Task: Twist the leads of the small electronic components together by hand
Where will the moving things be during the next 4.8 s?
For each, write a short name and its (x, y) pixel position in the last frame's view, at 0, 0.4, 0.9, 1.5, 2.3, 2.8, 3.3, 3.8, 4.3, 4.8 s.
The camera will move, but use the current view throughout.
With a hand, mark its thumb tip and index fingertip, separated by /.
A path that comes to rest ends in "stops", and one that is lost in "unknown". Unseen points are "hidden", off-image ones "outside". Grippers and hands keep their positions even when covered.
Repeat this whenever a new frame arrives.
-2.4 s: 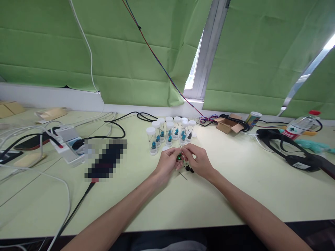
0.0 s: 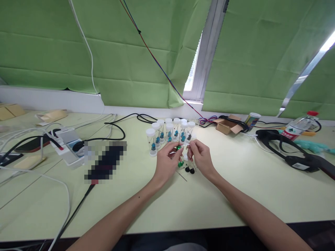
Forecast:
right hand: (191, 141)/(190, 150) (191, 142)/(189, 151) (190, 142)/(188, 150) (189, 143)/(189, 141) (189, 142)/(191, 149) (188, 143)/(191, 152) (189, 143)/(190, 150) (190, 142)/(186, 143) (191, 142)/(186, 143) (191, 141)/(188, 145)

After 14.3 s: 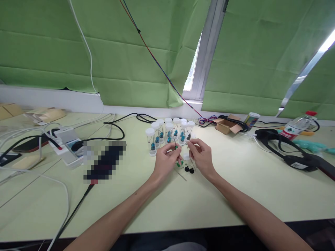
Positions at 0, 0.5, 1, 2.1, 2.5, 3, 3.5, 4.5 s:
right hand: (189, 143)/(188, 146) (188, 144)/(188, 149) (187, 144)/(189, 150) (186, 145)/(184, 142) (186, 145)/(183, 143) (186, 145)/(184, 145) (187, 144)/(187, 147) (189, 141)/(191, 152)

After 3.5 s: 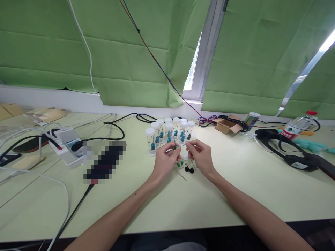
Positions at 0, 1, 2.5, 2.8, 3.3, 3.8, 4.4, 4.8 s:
right hand: (187, 143)/(187, 147) (189, 141)/(191, 152) (188, 143)/(187, 145) (188, 143)/(187, 147) (188, 143)/(189, 150) (188, 144)/(193, 152) (187, 145)/(185, 142) (186, 145)/(184, 144)

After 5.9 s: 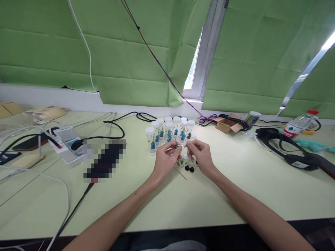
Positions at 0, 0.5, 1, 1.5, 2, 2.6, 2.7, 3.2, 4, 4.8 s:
right hand: (188, 142)/(189, 151) (188, 141)/(191, 152) (188, 142)/(193, 153) (189, 141)/(190, 149) (188, 143)/(187, 142) (189, 143)/(188, 146) (189, 143)/(188, 147) stops

